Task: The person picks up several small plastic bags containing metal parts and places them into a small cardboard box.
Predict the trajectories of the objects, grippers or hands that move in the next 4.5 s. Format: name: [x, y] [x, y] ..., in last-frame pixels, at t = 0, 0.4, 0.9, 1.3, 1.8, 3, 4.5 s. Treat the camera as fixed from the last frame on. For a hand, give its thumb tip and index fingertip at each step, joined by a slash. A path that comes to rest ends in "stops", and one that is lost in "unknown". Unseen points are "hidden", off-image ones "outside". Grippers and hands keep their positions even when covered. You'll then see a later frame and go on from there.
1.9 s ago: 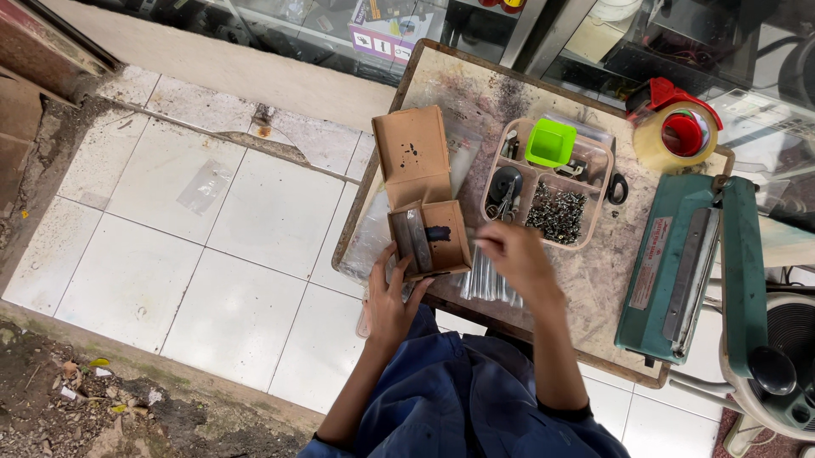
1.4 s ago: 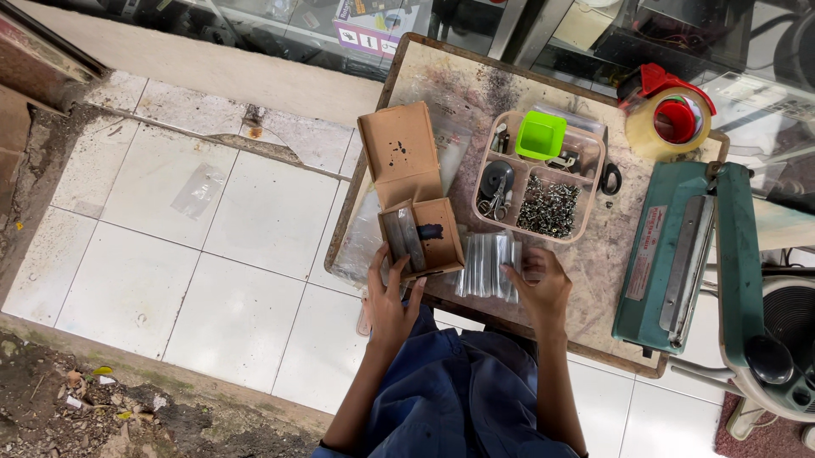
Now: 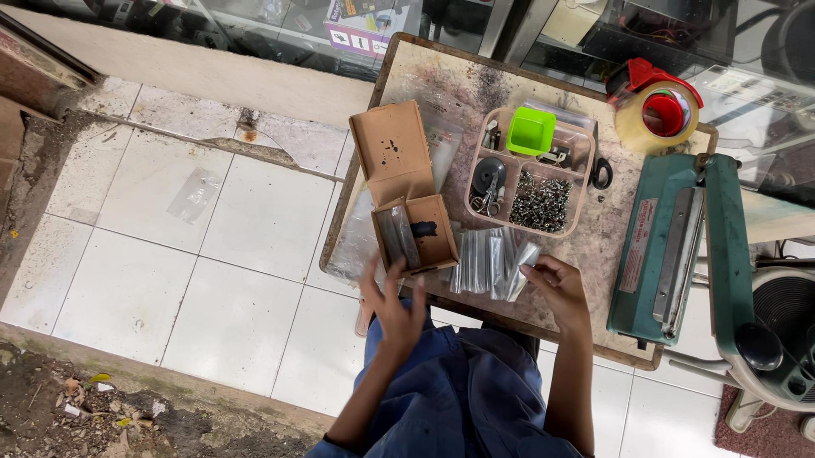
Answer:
small plastic bag of metal parts: [521, 271] [497, 258] [437, 246] [425, 220] [423, 230] hidden hidden
small plastic bag of metal parts: hidden hidden hidden hidden hidden [494, 266] [436, 234]
left hand: [418, 277]/[405, 260] [497, 276]/[488, 248] [441, 247]/[447, 237] [416, 252]/[409, 238] [417, 255]/[396, 235] [430, 249]/[422, 229] [431, 244]/[432, 239]
right hand: [520, 267]/[522, 263] [494, 260]/[495, 252] [433, 245]/[433, 240] [421, 213]/[428, 211] [429, 225]/[431, 221] [484, 274]/[505, 270] [436, 237]/[443, 221]

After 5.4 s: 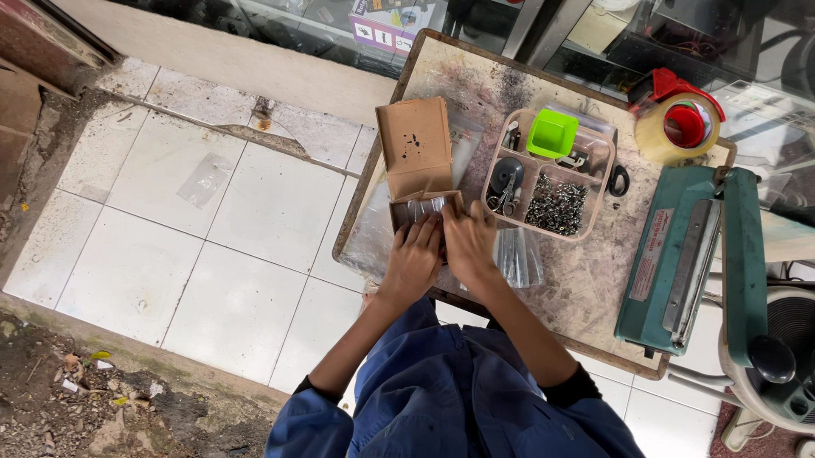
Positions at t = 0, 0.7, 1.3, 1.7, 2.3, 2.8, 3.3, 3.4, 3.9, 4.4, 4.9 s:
small plastic bag of metal parts: hidden [496, 259] [496, 259] [501, 261] [482, 267] [420, 223] [425, 226] [425, 226] hidden hidden hidden
small plastic bag of metal parts: hidden [506, 259] [507, 261] [513, 262] [497, 282] [495, 254] [499, 255] [499, 255] [445, 227] [440, 220] [435, 213]
left hand: [442, 250]/[442, 227] [472, 265]/[459, 231] [470, 262]/[458, 231] [489, 274]/[494, 262] [485, 270]/[489, 273] [436, 236]/[459, 222] [444, 221]/[442, 229] [438, 223]/[436, 232] [430, 227]/[435, 229] [422, 238]/[426, 233] [425, 239]/[434, 223]
right hand: [457, 238]/[447, 220] [477, 283]/[500, 269] [505, 286]/[512, 267] [517, 288]/[519, 268] [487, 301]/[494, 275] [503, 273]/[503, 260] [502, 272]/[511, 262] [502, 270]/[509, 263] [456, 243]/[447, 221] [440, 235]/[438, 190] [433, 232]/[436, 203]

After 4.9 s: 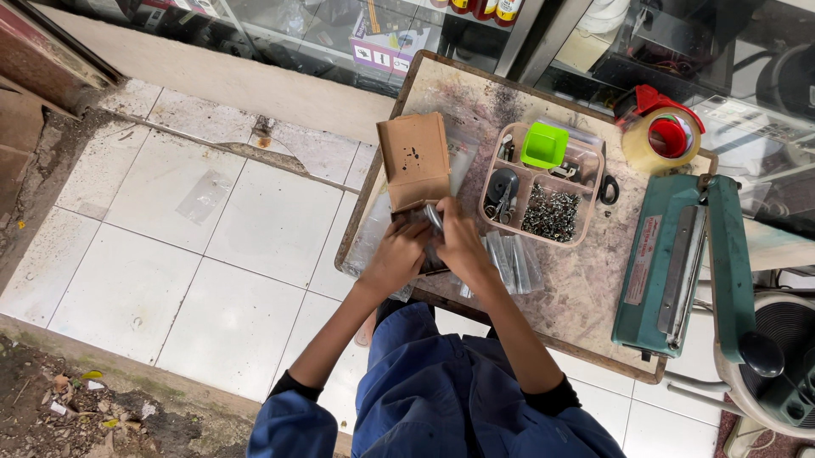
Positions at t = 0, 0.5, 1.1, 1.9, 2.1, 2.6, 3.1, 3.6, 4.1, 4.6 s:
small plastic bag of metal parts: hidden hidden hidden hidden hidden [500, 262] [497, 260] [495, 261] [507, 258] [432, 234]
left hand: [426, 249]/[434, 234] [444, 220]/[438, 212] [408, 210]/[413, 202] [422, 246]/[425, 225] [428, 251]/[429, 228] [438, 255]/[440, 239] [436, 254]/[441, 238] [445, 270]/[447, 256] [443, 273]/[447, 255] [442, 271]/[432, 260]
right hand: [434, 242]/[436, 214] [444, 231]/[453, 218] [438, 238]/[438, 226] [447, 249]/[438, 224] [447, 248]/[439, 219] [448, 249]/[444, 224] [493, 269]/[506, 261] [492, 268]/[502, 260] [505, 268]/[507, 256] [430, 249]/[438, 238]

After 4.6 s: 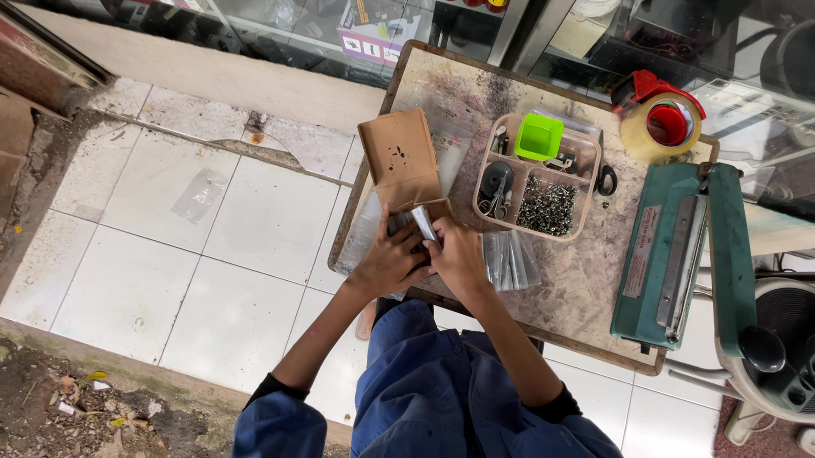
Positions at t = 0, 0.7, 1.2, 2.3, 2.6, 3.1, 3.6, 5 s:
left hand: [438, 267]/[428, 256] [439, 269]/[432, 252] [439, 268]/[434, 249] [437, 263]/[427, 229] [427, 270]/[405, 241] [442, 286]/[414, 240] [447, 291]/[420, 260] [461, 304]/[465, 300]
right hand: [426, 244]/[434, 233] [439, 249]/[439, 233] [445, 244]/[440, 212] [445, 231]/[437, 222] [454, 229]/[448, 219] [438, 252]/[421, 243] [450, 262]/[442, 264] [461, 283]/[479, 276]

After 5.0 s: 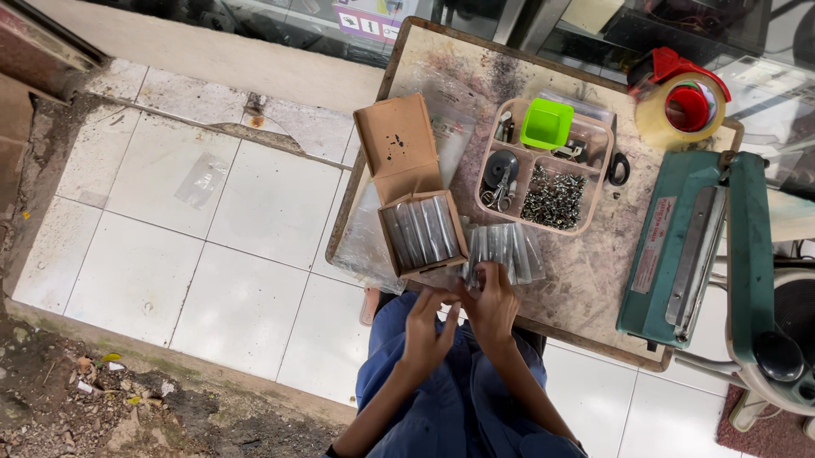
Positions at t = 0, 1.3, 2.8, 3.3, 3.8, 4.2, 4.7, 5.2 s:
small plastic bag of metal parts: [476, 258] [471, 261] [469, 283] [412, 235] [399, 231] [394, 230] [396, 232] [395, 238]
left hand: [458, 302]/[462, 297] [457, 290]/[454, 269] [491, 324]/[463, 273] [380, 258]/[369, 237] [382, 254]/[378, 238] stops
right hand: [459, 277]/[478, 271] [468, 271]/[473, 267] [474, 297]/[476, 291] [416, 249]/[423, 238] [396, 244]/[401, 242] [400, 251]/[393, 241] [399, 250]/[385, 230] [440, 245]/[432, 219]

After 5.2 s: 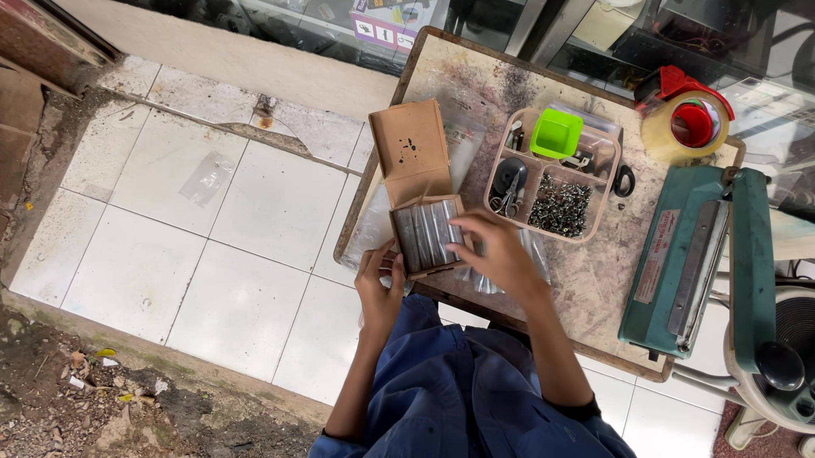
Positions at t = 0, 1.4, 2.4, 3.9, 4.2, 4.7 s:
small plastic bag of metal parts: hidden [489, 261] [432, 230] [432, 233] stops
left hand: [395, 256]/[392, 240] [394, 260]/[393, 247] [412, 250]/[416, 241] [416, 260]/[421, 234] [425, 261]/[425, 241] [481, 300]/[482, 277]
right hand: [453, 247]/[447, 222] [488, 280]/[491, 278] [442, 255]/[444, 246] [431, 260]/[422, 221] [498, 250]/[490, 238] [471, 275]/[490, 268]

